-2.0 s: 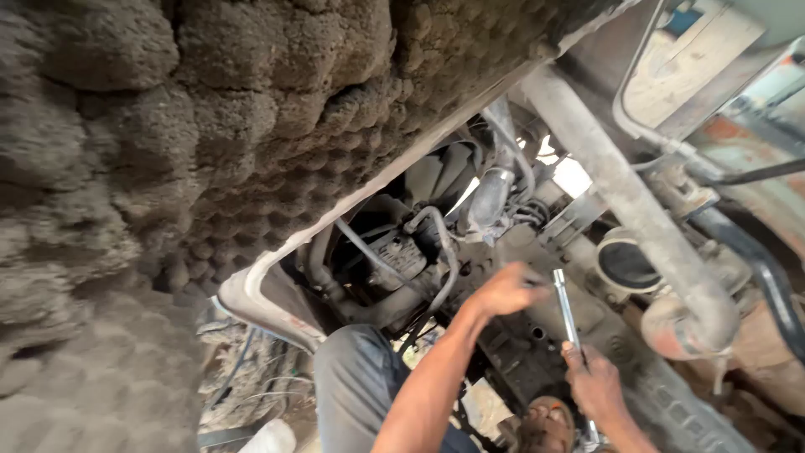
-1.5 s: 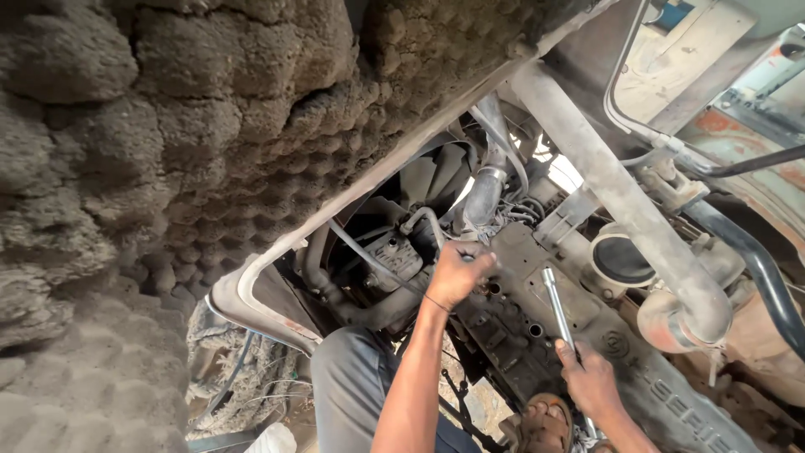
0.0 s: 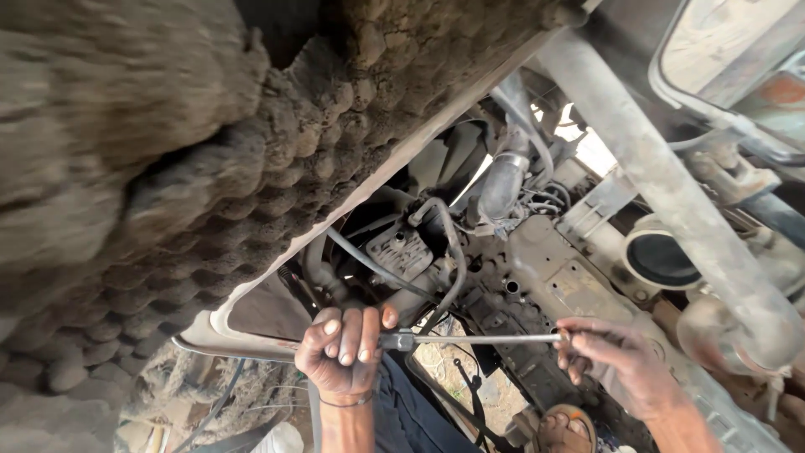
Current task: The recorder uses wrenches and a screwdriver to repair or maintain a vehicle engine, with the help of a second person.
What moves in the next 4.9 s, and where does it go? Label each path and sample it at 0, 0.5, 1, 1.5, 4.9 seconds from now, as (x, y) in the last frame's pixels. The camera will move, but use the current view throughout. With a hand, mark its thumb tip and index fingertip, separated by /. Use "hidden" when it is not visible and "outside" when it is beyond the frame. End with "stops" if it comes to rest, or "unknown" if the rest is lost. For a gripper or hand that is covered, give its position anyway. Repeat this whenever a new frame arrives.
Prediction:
black-handled screwdriver: (421, 340) (416, 324) (482, 316) outside hidden
small sealing ring: (561, 337) (526, 362) (597, 308) outside hidden
left hand: (329, 322)/(329, 356) (359, 299)/(351, 331) (439, 318)/(428, 314) outside/(576, 430) unknown
right hand: (583, 342)/(563, 328) (537, 364)/(523, 359) (606, 319)/(593, 305) outside unknown

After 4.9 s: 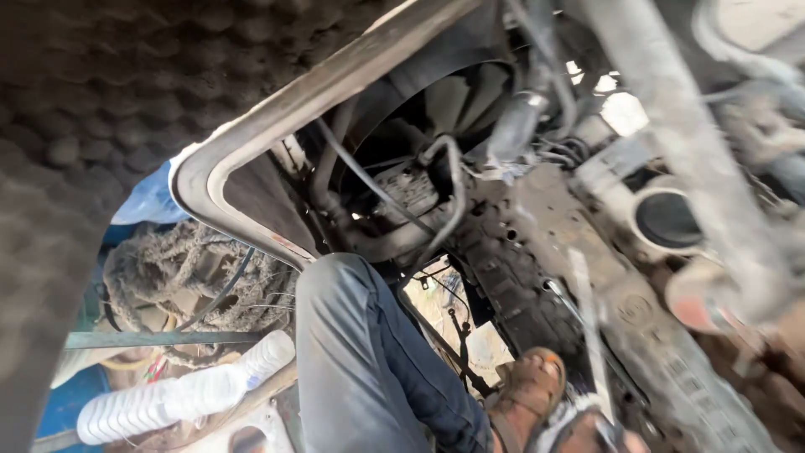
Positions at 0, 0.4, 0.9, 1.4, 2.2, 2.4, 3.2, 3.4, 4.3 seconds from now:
chrome socket wrench: (581, 321) (581, 321) (581, 321) (581, 321) (595, 351) (541, 370) (519, 342) (492, 357) (529, 373)
black-handled screwdriver: hidden hidden (584, 254) (537, 203) (742, 368) (687, 370) (562, 305) (587, 309) hidden

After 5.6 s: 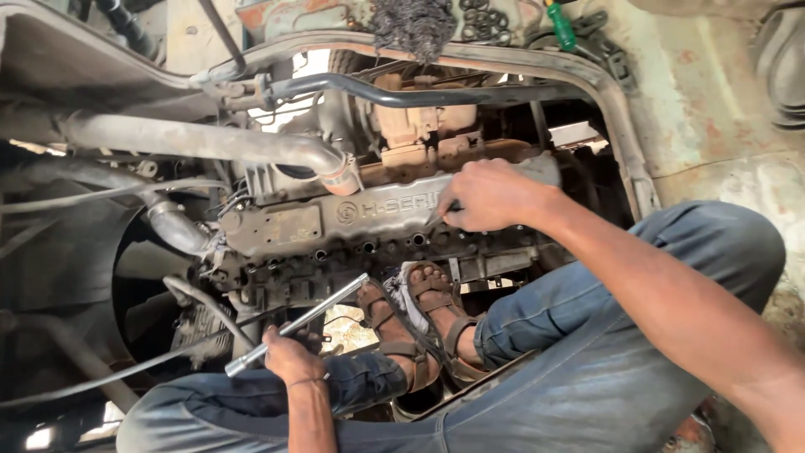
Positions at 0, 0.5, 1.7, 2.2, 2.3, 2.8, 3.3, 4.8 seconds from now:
chrome socket wrench: (298, 325) (306, 319) (306, 319) (296, 322) (291, 323) (293, 311) (356, 287) (467, 247)
black-handled screwdriver: (436, 219) (429, 227) hidden hidden hidden hidden hidden (444, 248)
left hand: (269, 327)/(289, 324) (275, 325)/(295, 321) (276, 326)/(295, 324) (266, 327)/(284, 324) (264, 326)/(282, 325) (266, 311)/(287, 310) (346, 277)/(369, 284) (445, 259)/(442, 233)
right hand: (455, 219)/(445, 213) (444, 229)/(436, 223) (424, 246)/(425, 240) (435, 258)/(434, 243) (435, 271)/(433, 252) (430, 240)/(439, 248) (408, 286)/(403, 262) (450, 257)/(464, 250)

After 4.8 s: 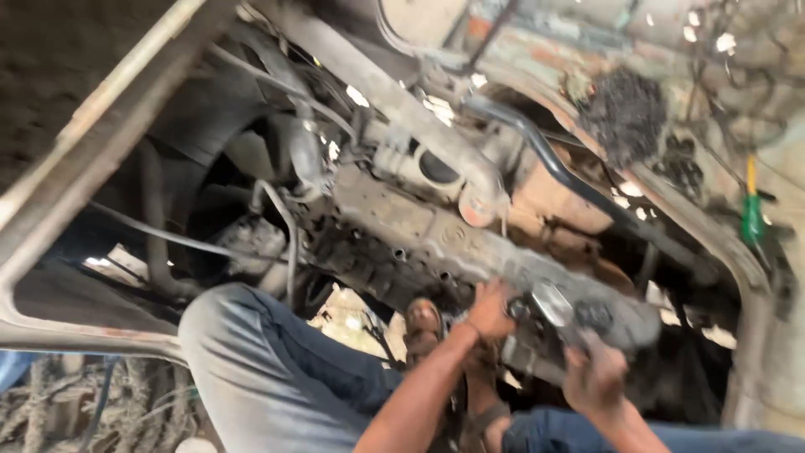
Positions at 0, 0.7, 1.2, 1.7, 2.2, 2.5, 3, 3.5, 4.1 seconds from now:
chrome socket wrench: (569, 330) (528, 303) (573, 276) (581, 276) (578, 276) (574, 272) (580, 281) (579, 263) (587, 284)
black-handled screwdriver: (517, 308) (511, 308) (516, 302) (507, 320) (503, 332) (509, 319) (497, 336) (509, 335) (472, 343)
left hand: (513, 319)/(523, 295) (517, 317)/(526, 294) (537, 308)/(530, 301) (525, 312)/(514, 316) (527, 331)/(515, 323) (534, 322)/(518, 317) (512, 343)/(510, 324) (517, 353)/(509, 326) (483, 350)/(462, 346)
right hand: (549, 329)/(560, 330) (545, 321)/(560, 331) (583, 298)/(582, 321) (587, 296)/(579, 328) (583, 297)/(577, 326) (582, 297)/(575, 325) (583, 305)/(581, 336) (580, 292)/(581, 310) (594, 313)/(596, 326)

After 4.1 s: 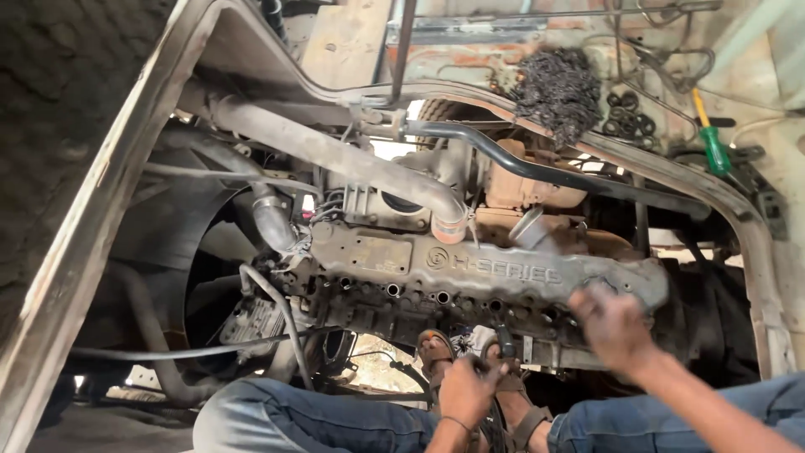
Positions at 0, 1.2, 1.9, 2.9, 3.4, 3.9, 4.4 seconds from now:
chrome socket wrench: (563, 271) (549, 266) (561, 231) (571, 236) (579, 249) (563, 253) (559, 256)
black-handled screwdriver: (481, 361) hidden hidden hidden (467, 302) (455, 296) (482, 290)
left hand: (492, 365)/(473, 367) (528, 301)/(479, 284) (506, 294)/(471, 276) (503, 291)/(464, 269) (480, 278)/(474, 298) (461, 270)/(464, 290) (487, 265)/(488, 288)
right hand: (579, 298)/(587, 309) (576, 309)/(576, 304) (549, 263)/(558, 276) (556, 257)/(562, 271) (572, 277)/(580, 286) (571, 284)/(584, 294) (568, 286)/(584, 291)

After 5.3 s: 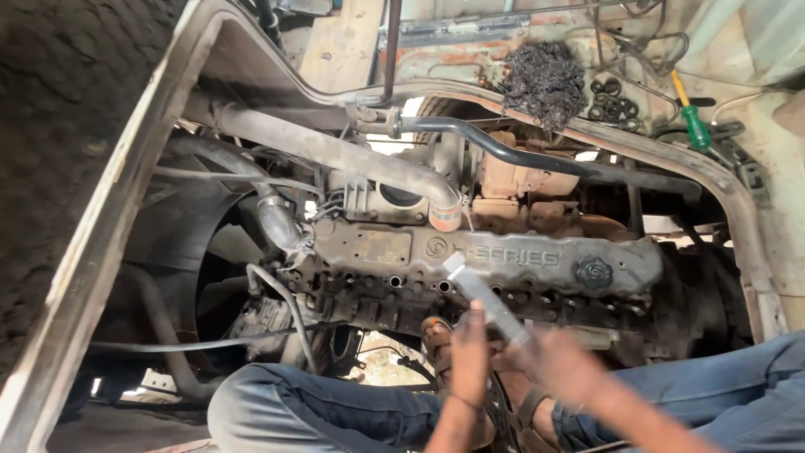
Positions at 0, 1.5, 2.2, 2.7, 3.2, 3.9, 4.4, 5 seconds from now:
chrome socket wrench: (493, 308) (410, 349) (406, 345) (405, 344) (408, 345) (409, 346) (409, 349) (414, 346)
left hand: (479, 308)/(490, 315) (380, 302)/(402, 323) (377, 302)/(399, 324) (375, 302)/(398, 323) (380, 299)/(400, 322) (383, 302)/(402, 324) (385, 301)/(402, 325) (391, 300)/(408, 324)
right hand: (515, 347)/(522, 340) (530, 292)/(543, 289) (521, 277)/(528, 277) (517, 304)/(521, 301) (512, 296)/(517, 293) (508, 295)/(506, 286) (525, 300)/(523, 291) (510, 265)/(516, 259)

